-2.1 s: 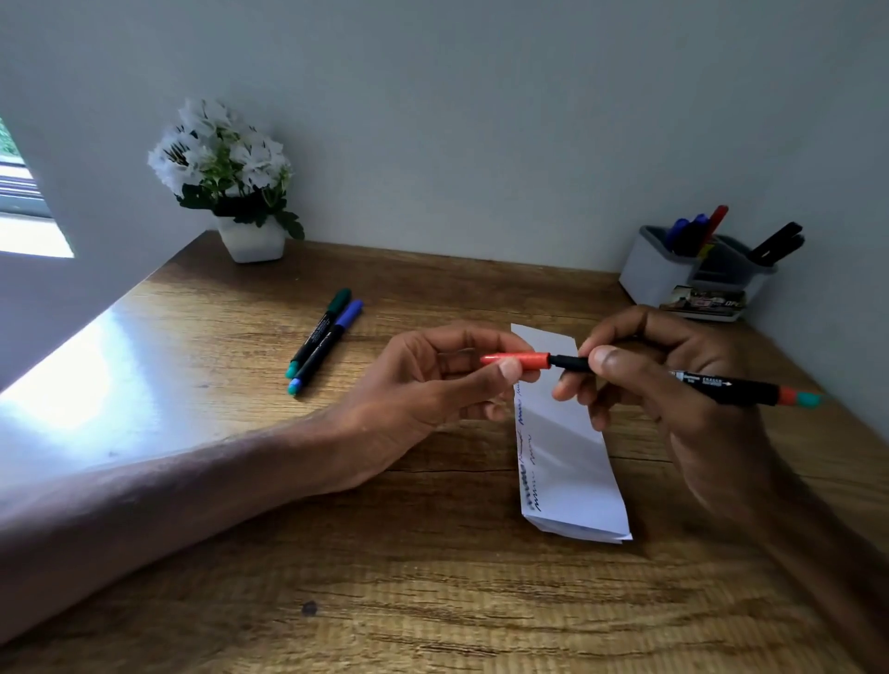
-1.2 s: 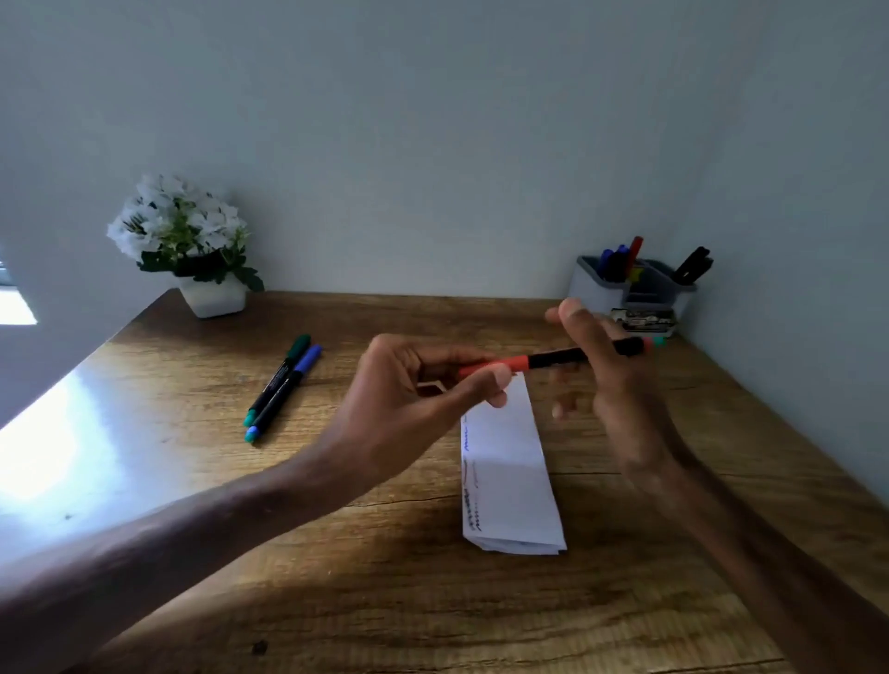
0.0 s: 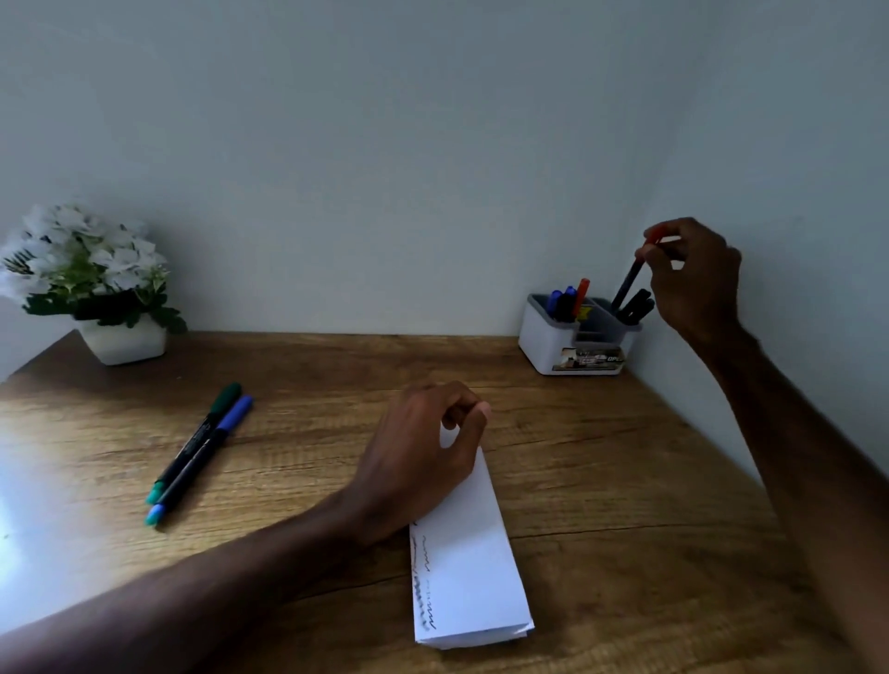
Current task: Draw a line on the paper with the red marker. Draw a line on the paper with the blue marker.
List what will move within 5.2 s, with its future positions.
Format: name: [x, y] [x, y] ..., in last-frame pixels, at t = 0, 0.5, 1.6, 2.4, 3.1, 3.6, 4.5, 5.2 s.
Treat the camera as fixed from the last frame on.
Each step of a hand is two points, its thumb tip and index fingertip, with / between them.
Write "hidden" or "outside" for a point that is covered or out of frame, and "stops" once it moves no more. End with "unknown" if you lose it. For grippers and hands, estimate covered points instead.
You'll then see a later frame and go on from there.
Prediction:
red marker: [633, 272] [633, 314] hidden hidden hidden hidden hidden hidden
blue marker: [200, 460] [200, 460] [213, 490] [264, 492] [425, 448] [429, 459] [493, 470] [489, 471]
blue marker cap: [235, 414] [235, 414] hidden [317, 427] [383, 430] [381, 442] [379, 456] [382, 464]
left hand: [491, 409]/[490, 419] [490, 410]/[491, 422] [271, 415]/[242, 407] [328, 399]/[333, 432] [380, 439]/[378, 423] [376, 450]/[387, 418] [421, 597]/[395, 463] [421, 602]/[390, 471]
right hand: [647, 247]/[647, 236] [657, 268]/[654, 253] [421, 454]/[400, 461] [443, 418]/[420, 425] [396, 452]/[378, 446] [394, 453]/[388, 428] [449, 460]/[428, 452] [433, 513]/[433, 513]

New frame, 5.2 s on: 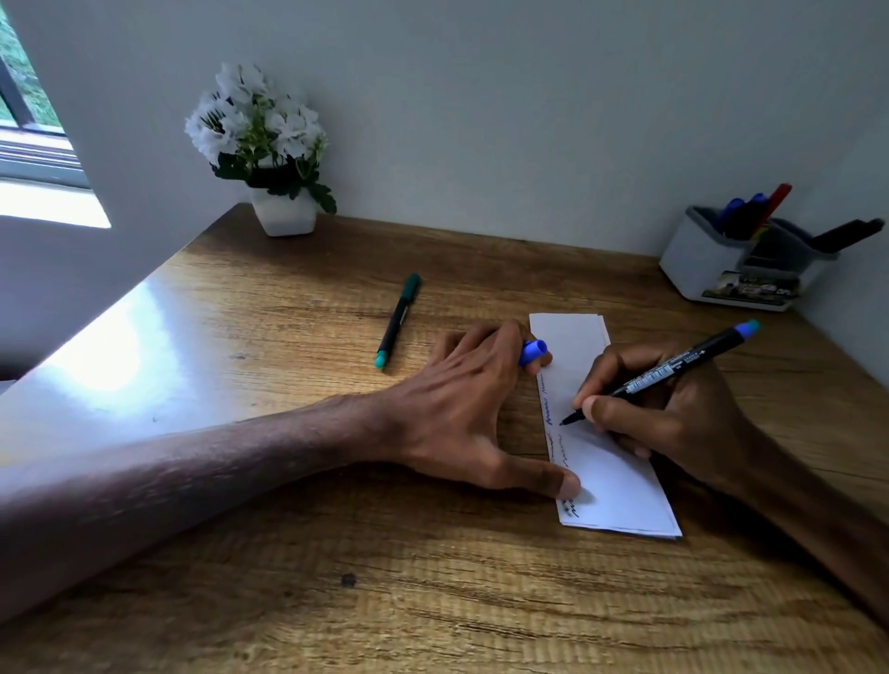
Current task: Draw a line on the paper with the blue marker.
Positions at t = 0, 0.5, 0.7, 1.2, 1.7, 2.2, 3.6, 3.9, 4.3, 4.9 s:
blue marker: [664, 371] [657, 374] [656, 372] [655, 366] [651, 360] [664, 350] [638, 360] [639, 360] [635, 359] [661, 336]
left hand: [569, 480]/[535, 362] [570, 480]/[530, 366] [574, 483]/[536, 364] [570, 480]/[535, 359] [572, 482]/[540, 359] [576, 454]/[534, 369] [563, 450]/[528, 368] [562, 452]/[530, 368] [563, 450]/[531, 367] [571, 410]/[540, 365]
right hand: [578, 407]/[582, 406] [573, 413]/[576, 413] [572, 409]/[575, 409] [574, 397]/[577, 400] [573, 387]/[576, 389] [597, 366]/[581, 351] [576, 403]/[577, 404] [578, 400]/[577, 400] [578, 402]/[576, 403] [590, 367]/[586, 367]

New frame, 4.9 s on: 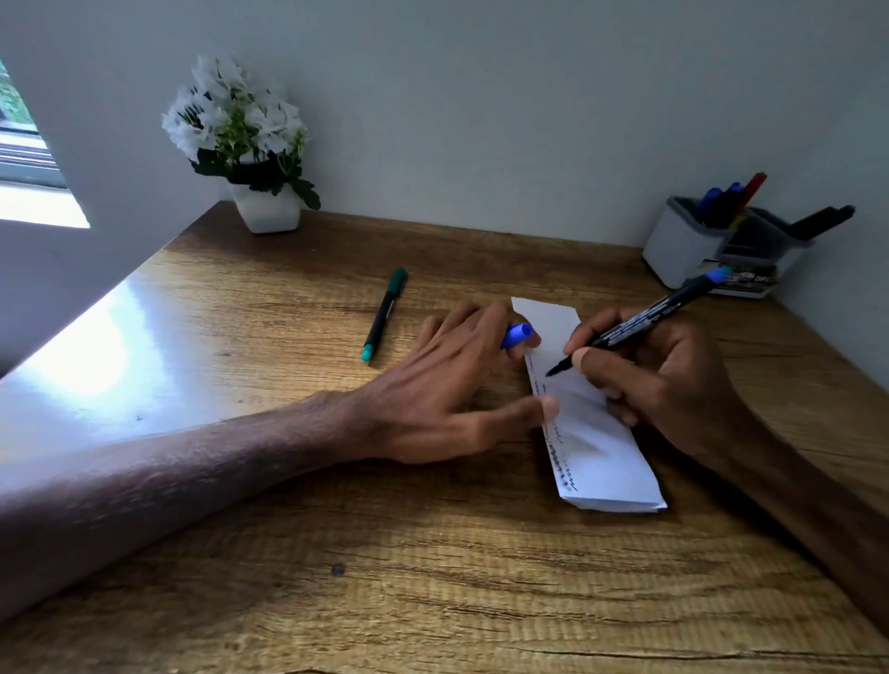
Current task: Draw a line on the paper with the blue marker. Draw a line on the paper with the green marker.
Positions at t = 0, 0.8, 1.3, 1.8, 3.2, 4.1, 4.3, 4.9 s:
blue marker: [640, 322] [652, 302] [616, 323] [581, 307] [822, 195] [800, 219] stops
green marker: [383, 315] [383, 315] [383, 315] [383, 315] [383, 315] [383, 315] [383, 315] [484, 301]
blue marker cap: [517, 335] [520, 336] [511, 344] [515, 298] [862, 167] [813, 211] stops
green marker cap: [396, 282] [396, 282] [396, 282] [396, 282] [396, 282] [396, 282] [396, 282] [507, 255]
left hand: [554, 398]/[524, 354] [526, 345]/[537, 339] [533, 345]/[523, 369] [529, 306]/[532, 307] [555, 315]/[565, 301] [507, 320]/[497, 265] [413, 292]/[379, 242] [501, 284]/[493, 270]
right hand: [573, 356]/[569, 355] [606, 313]/[594, 310] [567, 343]/[556, 326] [603, 308]/[590, 290] [859, 168]/[872, 160] [604, 258]/[594, 253] [569, 275]/[554, 271] [563, 280]/[552, 283]

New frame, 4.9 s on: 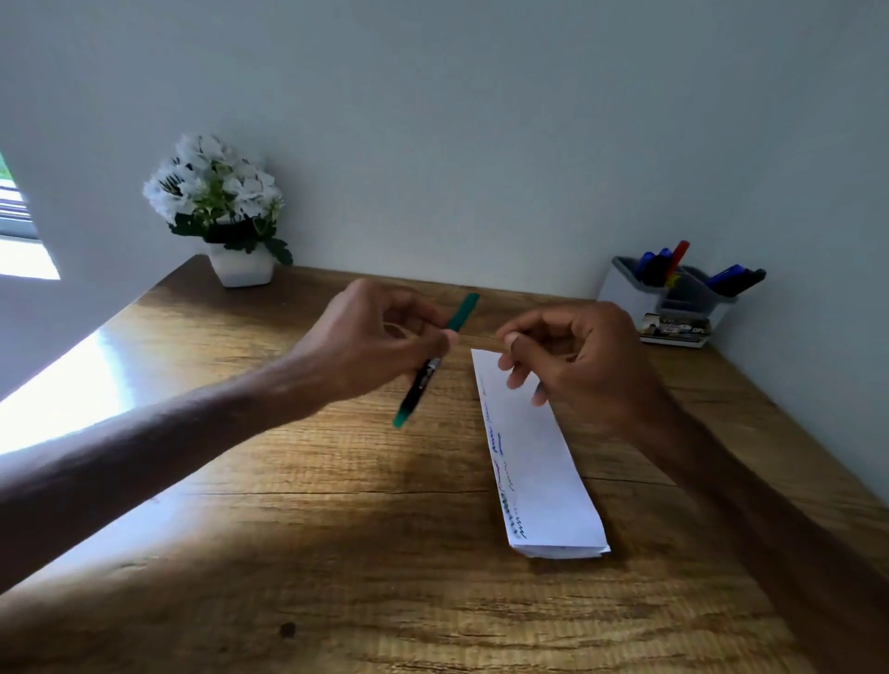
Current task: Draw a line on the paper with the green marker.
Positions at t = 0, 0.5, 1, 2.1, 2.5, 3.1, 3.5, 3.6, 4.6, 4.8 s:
green marker: [435, 360] [547, 348] [520, 359] [558, 371] [548, 378] [547, 373] [546, 369] [546, 369] [569, 339] [577, 334]
green marker cap: [463, 313] [536, 280] hidden [457, 403] [458, 402] [457, 404] [458, 404] [457, 404] [467, 366] [464, 365]
left hand: [455, 341]/[448, 327] [493, 343]/[489, 330] [469, 368]/[493, 314] [505, 468]/[485, 368] [506, 462]/[485, 365] [507, 465]/[485, 367] [505, 465]/[484, 370] [504, 466]/[485, 372] [450, 359]/[483, 388] [447, 360]/[480, 387]
right hand: [512, 337]/[503, 339] [539, 302]/[508, 312] [474, 354]/[461, 353] [516, 400]/[510, 397] [505, 408]/[503, 407] [503, 401]/[501, 399] [502, 394]/[500, 394] [503, 393]/[503, 392] [535, 344]/[516, 345] [538, 338]/[520, 339]

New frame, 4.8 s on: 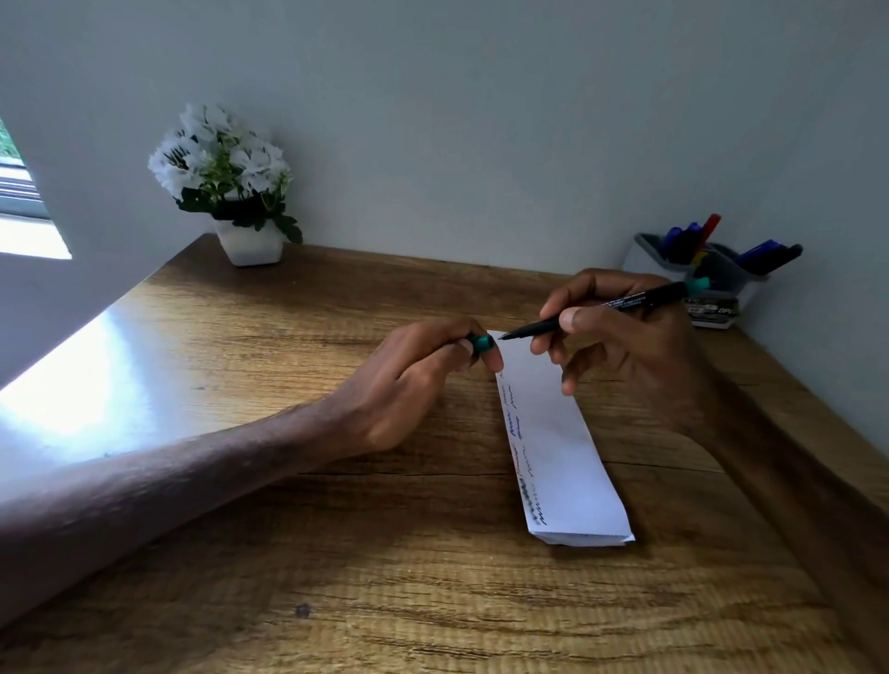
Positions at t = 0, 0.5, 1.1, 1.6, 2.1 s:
green marker: [606, 308] [611, 299] [695, 301] [856, 161] [767, 225]
green marker cap: [481, 343] [541, 324] [639, 276] outside [801, 199]
left hand: [463, 338]/[497, 366] [533, 324]/[563, 354] [680, 286]/[663, 292] [630, 340]/[626, 334] [621, 349]/[623, 337]
right hand: [560, 315]/[541, 316] [568, 308]/[564, 312] [678, 307]/[676, 285] [869, 150]/outside [815, 191]/[804, 181]

